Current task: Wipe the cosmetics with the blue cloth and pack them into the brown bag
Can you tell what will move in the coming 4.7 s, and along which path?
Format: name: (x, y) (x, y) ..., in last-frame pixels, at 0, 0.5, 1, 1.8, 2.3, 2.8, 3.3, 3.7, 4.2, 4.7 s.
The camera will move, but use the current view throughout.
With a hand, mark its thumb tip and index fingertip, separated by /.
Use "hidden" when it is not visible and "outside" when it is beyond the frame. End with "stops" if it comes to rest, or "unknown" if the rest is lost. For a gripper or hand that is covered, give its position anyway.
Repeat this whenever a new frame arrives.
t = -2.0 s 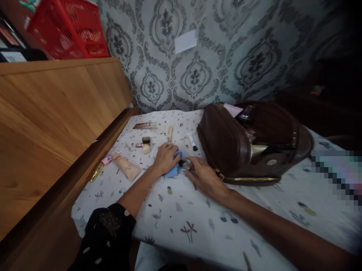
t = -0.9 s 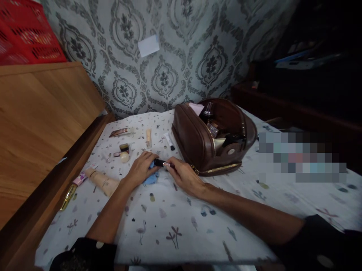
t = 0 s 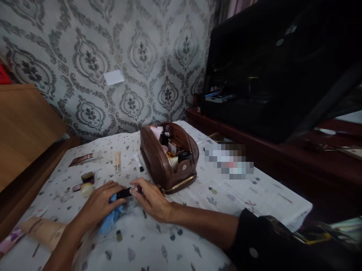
blue cloth: (112, 217) (111, 220) (110, 222) (117, 212) (121, 204) (111, 205) (102, 201) (91, 196) (106, 197) (121, 209)
black cosmetic tube: (124, 193) (125, 196) (125, 195) (122, 196) (129, 198) (125, 196) (122, 190) (113, 195) (116, 186) (113, 187)
left hand: (126, 197)/(126, 193) (127, 199)/(125, 198) (127, 199)/(124, 196) (106, 219)/(111, 201) (122, 203)/(124, 193) (114, 205)/(115, 197) (105, 191)/(102, 201) (92, 183)/(96, 193) (101, 184)/(105, 182) (121, 195)/(124, 189)
right hand: (134, 192)/(131, 188) (130, 193)/(139, 195) (131, 194)/(139, 196) (132, 195)/(136, 197) (132, 199)/(138, 199) (134, 189)/(140, 195) (134, 184)/(133, 182) (128, 195)/(133, 199) (128, 201)/(135, 204) (131, 201)/(135, 204)

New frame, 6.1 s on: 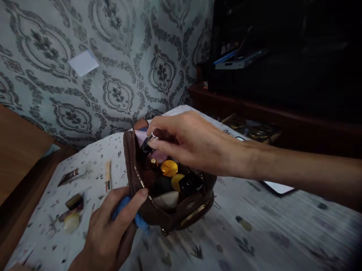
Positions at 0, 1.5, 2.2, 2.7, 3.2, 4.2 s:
blue cloth: (129, 211) (130, 212) (142, 219) (107, 189) (113, 227) (77, 252)
slim beige tube with metallic cap: (108, 175) (108, 175) (108, 175) (108, 175) (108, 197) (106, 231)
left hand: (129, 211)/(145, 191) (131, 207)/(145, 187) (126, 225)/(137, 198) (102, 190)/(102, 182) (110, 219)/(114, 211) (67, 221)/(73, 242)
right hand: (151, 141)/(153, 147) (154, 151)/(143, 151) (131, 187)/(153, 196) outside (103, 230)/(110, 210) (93, 252)/(105, 235)

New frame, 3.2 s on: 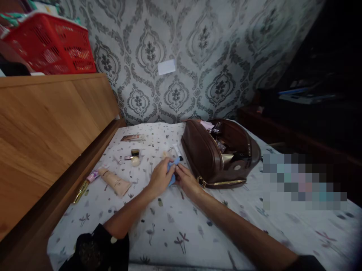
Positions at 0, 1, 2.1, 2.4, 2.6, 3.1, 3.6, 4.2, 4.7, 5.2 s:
blue cloth: (173, 170) (151, 172) (157, 178) (154, 178) (152, 179) (152, 179) (152, 179) (152, 180) (154, 181) (155, 182)
slim beige tube with metallic cap: (166, 156) (163, 172) (168, 173) (166, 173) (165, 173) (165, 173) (165, 173) (165, 174) stops
left hand: (174, 164)/(174, 162) (151, 153)/(147, 167) (166, 176)/(160, 177) (162, 178)/(155, 179) (163, 179)/(156, 178) (164, 180)/(156, 179) (163, 180)/(158, 179) (164, 181)/(157, 180) (166, 181)/(157, 181) (168, 182)/(161, 180)
right hand: (172, 166)/(168, 162) (171, 170)/(169, 170) (173, 168)/(175, 173) (172, 171)/(171, 171) (172, 173)/(169, 166) (173, 170)/(173, 162) (171, 174)/(172, 162) (171, 172)/(173, 170) (172, 171)/(175, 173) (173, 169)/(175, 172)

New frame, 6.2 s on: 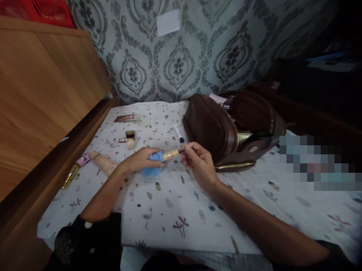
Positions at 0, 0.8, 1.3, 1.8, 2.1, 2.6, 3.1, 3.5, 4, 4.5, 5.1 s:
blue cloth: (153, 165) (154, 163) (156, 161) (149, 154) (148, 152) (165, 162) (163, 173) (166, 182) (205, 174) (222, 131) (219, 134)
slim beige tube with metallic cap: (171, 154) (179, 157) (170, 159) (168, 160) (170, 160) (171, 154) (171, 153) (185, 164) (290, 160) outside (243, 101)
left hand: (166, 165)/(160, 163) (164, 157)/(162, 155) (163, 146)/(160, 151) (154, 136)/(156, 150) (154, 136)/(155, 146) (165, 145)/(166, 144) (173, 155)/(173, 160) (179, 179)/(178, 173) (227, 153)/(220, 157) (222, 134)/(238, 127) (217, 138)/(235, 130)
right hand: (185, 144)/(184, 150) (180, 148)/(177, 153) (168, 161)/(168, 161) (170, 158)/(173, 167) (171, 157)/(175, 166) (173, 155)/(172, 159) (175, 153)/(170, 152) (197, 154)/(194, 158) (328, 159)/(313, 149) outside (243, 105)/(239, 99)

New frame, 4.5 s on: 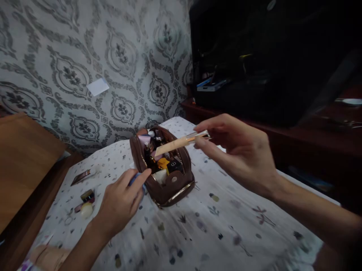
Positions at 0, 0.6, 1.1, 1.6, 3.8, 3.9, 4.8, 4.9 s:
blue cloth: (136, 181) (137, 183) (137, 183) (138, 182) (140, 182) (140, 183) (138, 187) (136, 190)
slim beige tube with metallic cap: (180, 143) (147, 147) hidden hidden hidden hidden hidden hidden
small white tube with black cap: (135, 173) (135, 173) (135, 173) (135, 173) (135, 173) (135, 173) (124, 190) (122, 193)
left hand: (138, 183)/(149, 170) (139, 185)/(149, 172) (140, 185)/(150, 173) (141, 184)/(150, 172) (142, 187)/(151, 172) (142, 189)/(150, 173) (137, 181)/(136, 172) (134, 185)/(135, 177)
right hand: (194, 139)/(194, 133) (149, 149)/(144, 146) (150, 151)/(145, 152) (150, 148)/(143, 147) unknown

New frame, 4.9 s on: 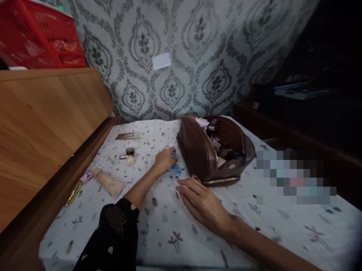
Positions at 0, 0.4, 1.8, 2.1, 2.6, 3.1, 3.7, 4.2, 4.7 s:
blue cloth: (174, 163) (162, 190) (169, 178) (163, 178) (147, 178) (163, 180) (146, 179) stops
small white tube with black cap: (167, 159) (158, 167) hidden hidden (160, 178) stops
left hand: (175, 158)/(176, 153) (164, 167)/(167, 176) (170, 186)/(170, 183) (163, 182)/(166, 177) (144, 180)/(146, 181) (162, 183)/(162, 182) (151, 179)/(149, 174) (151, 177)/(148, 172) (151, 177)/(148, 171)
right hand: (185, 192)/(177, 190) (164, 175)/(166, 171) (169, 173)/(172, 178) (169, 177)/(169, 175) (170, 174)/(172, 175) (168, 176)/(173, 179) (173, 171)/(174, 172) (171, 173)/(175, 176) (172, 172)/(178, 180)

